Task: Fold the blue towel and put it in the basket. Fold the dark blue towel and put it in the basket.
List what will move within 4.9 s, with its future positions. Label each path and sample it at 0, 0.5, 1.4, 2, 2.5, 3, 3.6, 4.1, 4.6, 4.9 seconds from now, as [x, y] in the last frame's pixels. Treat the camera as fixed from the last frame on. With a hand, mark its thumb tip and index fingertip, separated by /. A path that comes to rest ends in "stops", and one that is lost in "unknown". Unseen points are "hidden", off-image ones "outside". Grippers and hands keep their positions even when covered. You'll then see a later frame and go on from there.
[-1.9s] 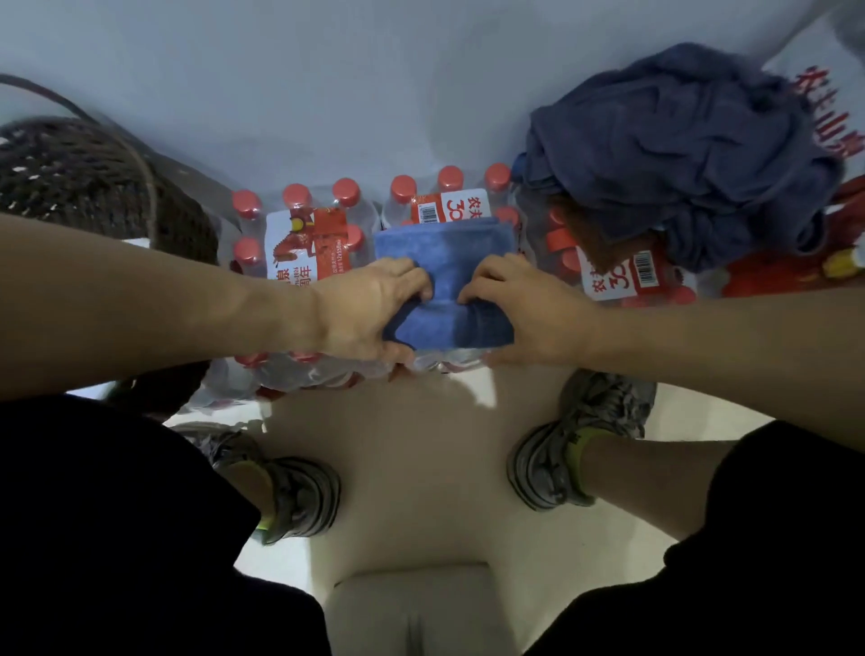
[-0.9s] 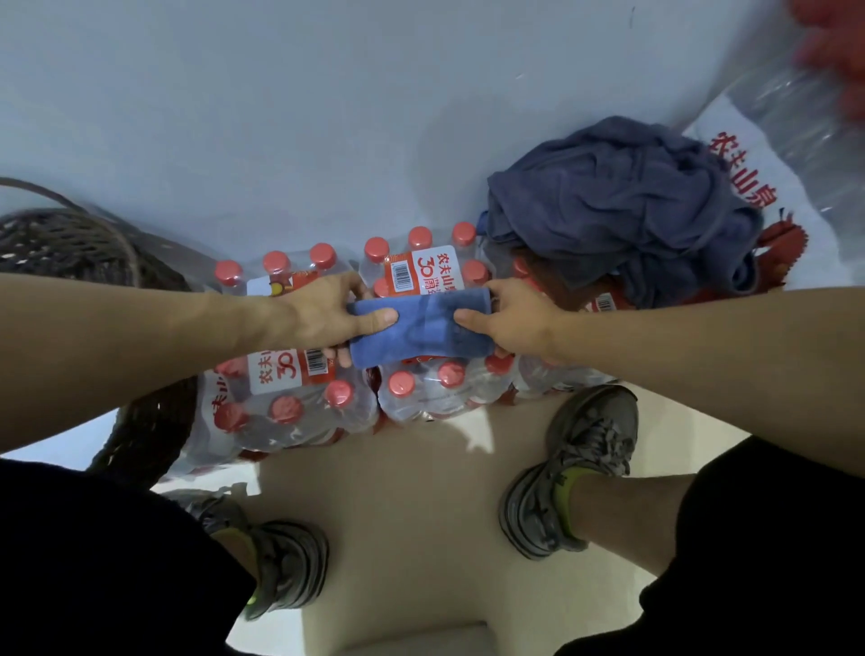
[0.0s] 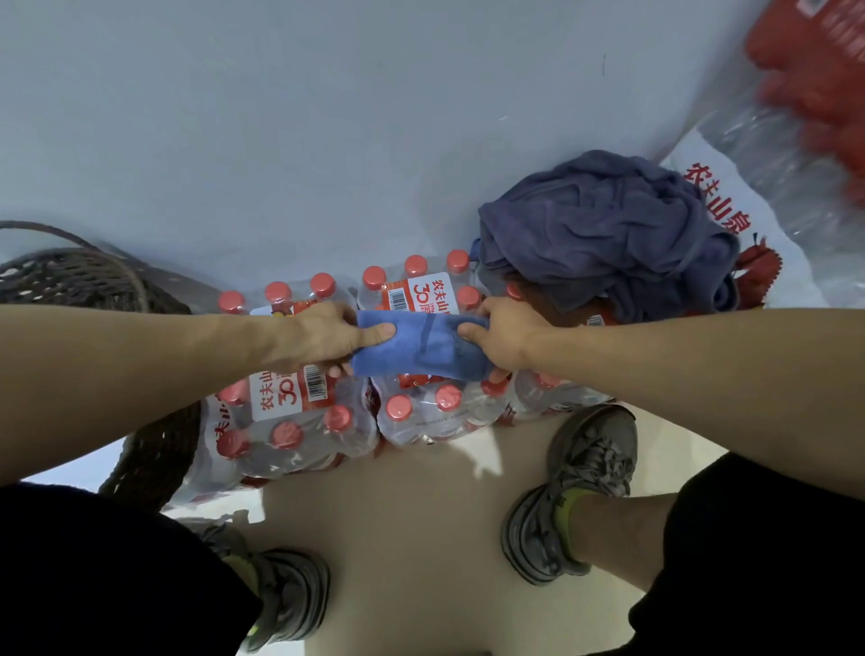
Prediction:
blue towel: [422, 345] [434, 314] [345, 336] [50, 301] outside [38, 329] [15, 340] [27, 344] [59, 337] [59, 337]
left hand: [396, 326]/[374, 346] [427, 275]/[399, 254] [366, 229]/[358, 203] [38, 245]/[39, 254] outside outside/[14, 306] [45, 368]/[51, 322] [51, 375]/[61, 323] [214, 283]/[202, 291] [502, 276]/[485, 276]
right hand: [464, 324]/[480, 326] [466, 320]/[468, 330] [313, 308]/[311, 287] [156, 264]/[195, 304] [55, 296]/[75, 284] [51, 276]/[47, 271] [57, 352]/[69, 305] [108, 387]/[85, 326] [313, 262]/[336, 254] [603, 223]/[631, 213]

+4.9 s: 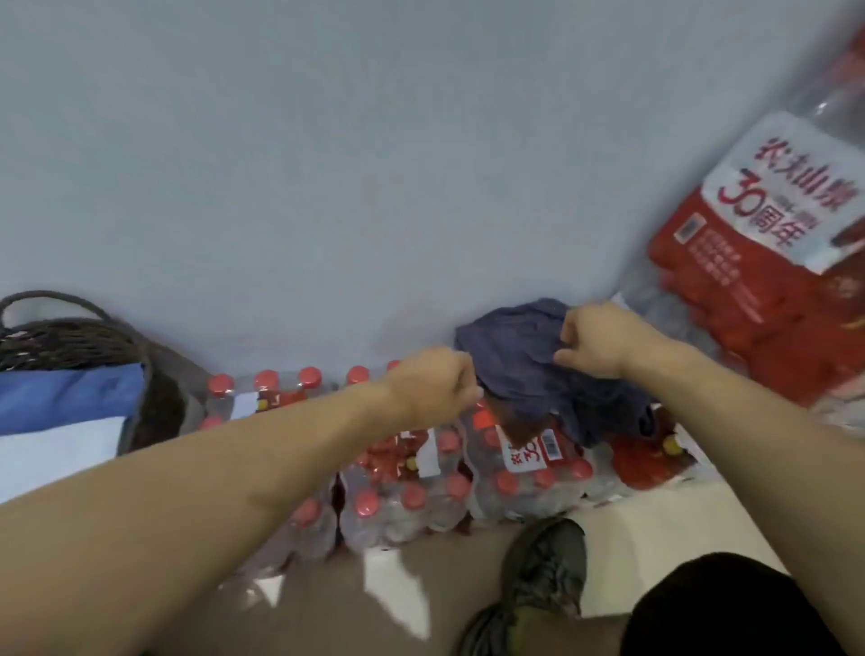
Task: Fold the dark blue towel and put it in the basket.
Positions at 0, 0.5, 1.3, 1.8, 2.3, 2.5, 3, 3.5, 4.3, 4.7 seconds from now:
dark blue towel: [534, 354] [546, 351] [387, 364] [335, 389] [357, 345] [328, 368] [343, 375] [367, 400] [344, 434] [331, 406]
left hand: [475, 389]/[461, 388] [534, 390]/[543, 347] [434, 302]/[432, 286] [327, 284]/[325, 295] [254, 244]/[256, 274] [267, 273]/[270, 294] [205, 278]/[210, 301] [277, 337]/[264, 310] [393, 380]/[384, 373] [372, 306]/[361, 356]
right hand: [555, 356]/[575, 351] [580, 372]/[582, 353] [433, 376]/[443, 340] [360, 298]/[362, 316] [386, 292]/[393, 287] [410, 296]/[417, 305] [456, 330]/[494, 347] [446, 358]/[457, 356] [432, 319]/[436, 338] [397, 262]/[382, 283]

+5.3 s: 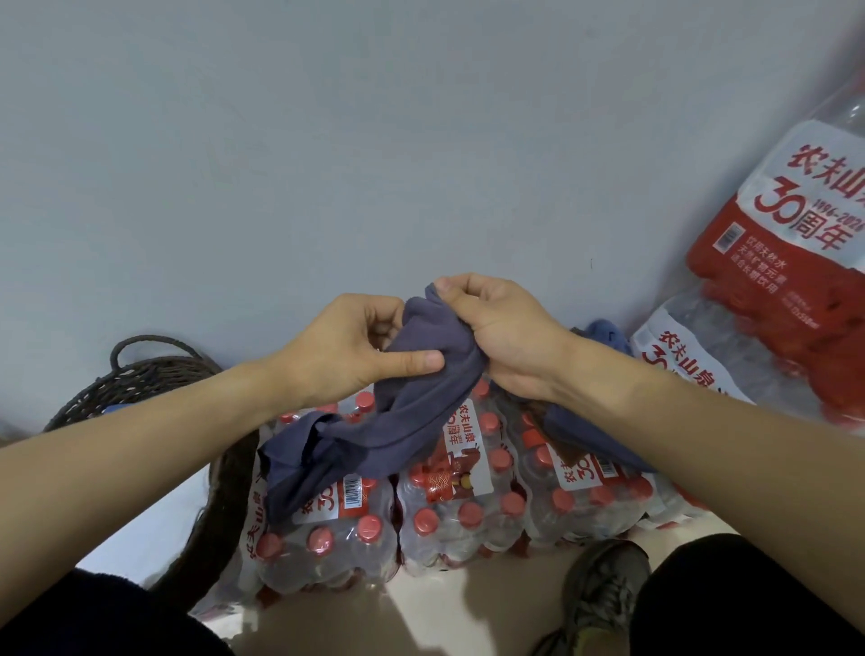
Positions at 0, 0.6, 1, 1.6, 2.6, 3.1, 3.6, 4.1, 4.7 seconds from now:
dark blue towel: [399, 406] [370, 406] [309, 457] [302, 503] [419, 464] [397, 469] [404, 461] [407, 461] [398, 457]
left hand: [440, 358]/[432, 341] [365, 403]/[345, 396] [299, 432]/[276, 422] [311, 439]/[308, 431] [363, 452]/[341, 454] [340, 404]/[327, 425] [334, 406]/[316, 401] [347, 391]/[326, 395] [311, 395]/[300, 391]
right hand: [434, 278]/[425, 296] [405, 309]/[415, 318] [351, 457]/[358, 427] [383, 515]/[362, 491] [469, 381]/[469, 392] [478, 415]/[472, 421] [478, 387]/[471, 389] [455, 399]/[471, 401] [483, 392]/[474, 363]

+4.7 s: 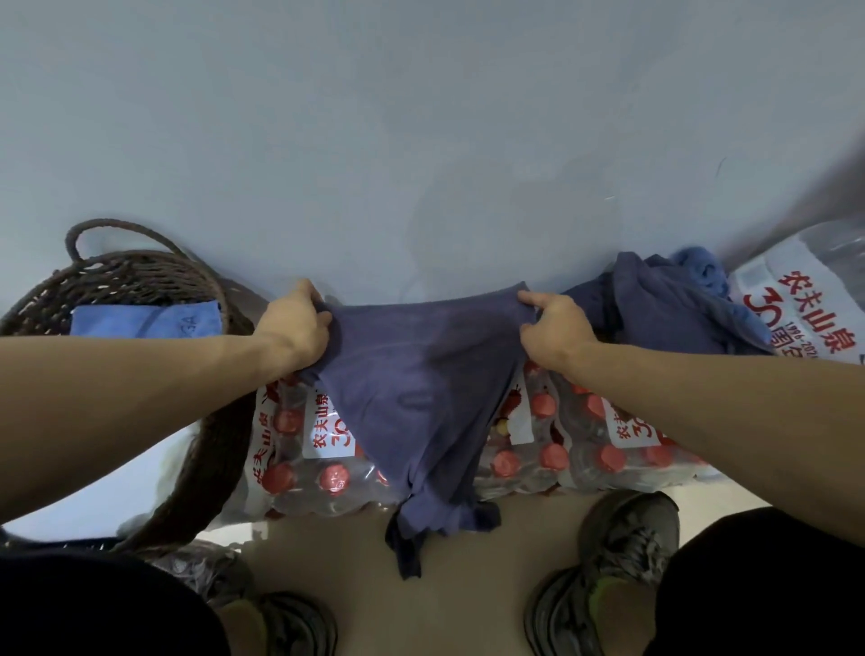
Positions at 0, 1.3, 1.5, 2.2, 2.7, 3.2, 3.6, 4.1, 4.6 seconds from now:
dark blue towel: [426, 392] [436, 411] [425, 417] [425, 426] [415, 442] [411, 420] [386, 442] [402, 428] [402, 428]
left hand: [325, 312]/[312, 306] [383, 427]/[371, 447] [369, 443]/[352, 453] [343, 433]/[307, 438] [334, 448]/[312, 457] [314, 471]/[298, 482] [301, 539]/[275, 550] [327, 403]/[332, 378] [351, 374]/[323, 339]
right hand: [534, 327]/[525, 289] [479, 440]/[503, 454] [485, 429]/[488, 416] [516, 428]/[533, 418] [365, 349]/[363, 344] [317, 360]/[318, 319] [315, 356]/[315, 316] [358, 337]/[358, 302] [443, 370]/[463, 322]

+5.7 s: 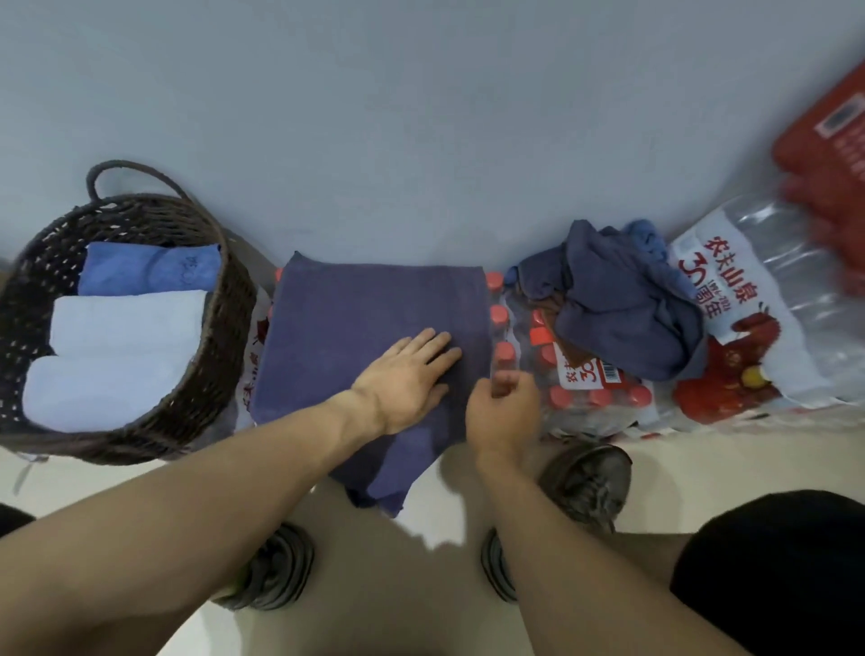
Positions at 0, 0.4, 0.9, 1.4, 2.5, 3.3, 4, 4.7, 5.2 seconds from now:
dark blue towel: [372, 358] [373, 365] [375, 364] [375, 374] [370, 375] [369, 362] [368, 330] [376, 335] [381, 334]
left hand: [447, 382]/[456, 340] [449, 393]/[451, 341] [449, 391]/[449, 338] [448, 392]/[450, 338] [455, 338]/[445, 323] [465, 325]/[444, 289] [449, 192]/[442, 210] [346, 268]/[328, 290] [300, 286]/[285, 297]
right hand: [487, 381]/[491, 377] [445, 432]/[457, 439] [444, 449]/[456, 456] [452, 480]/[460, 496] [445, 357]/[445, 348] [471, 246]/[480, 232] [450, 216]/[456, 202] [507, 283]/[502, 298] [487, 291]/[489, 309]

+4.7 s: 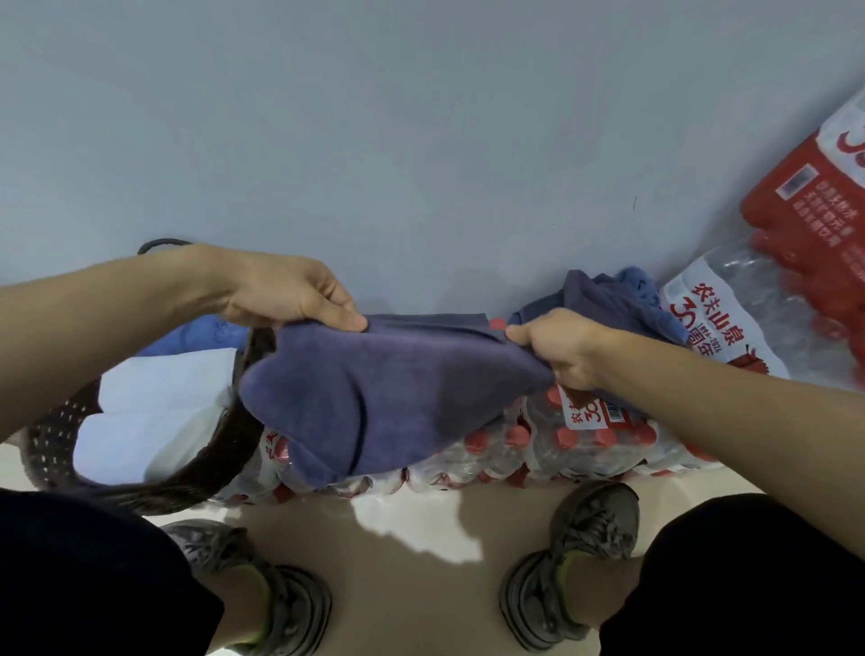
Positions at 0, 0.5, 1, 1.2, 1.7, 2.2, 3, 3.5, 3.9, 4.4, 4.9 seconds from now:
left hand: [365, 332]/[349, 351] [322, 343]/[308, 353] [325, 311]/[316, 313] [322, 307]/[312, 310] [318, 315]/[311, 309] [330, 306]/[312, 324] [345, 424]/[312, 429] [323, 453]/[314, 458] [282, 414]/[288, 423] [282, 420]/[284, 430] [303, 440]/[296, 457]
right hand: [509, 334]/[504, 347] [491, 340]/[494, 356] [497, 325]/[491, 332] [491, 318]/[486, 336] [471, 335]/[490, 340] [480, 320]/[488, 330] [492, 401]/[509, 397] [509, 424]/[518, 413] [495, 349]/[490, 357] [485, 336]/[479, 363] [486, 425]/[498, 419]

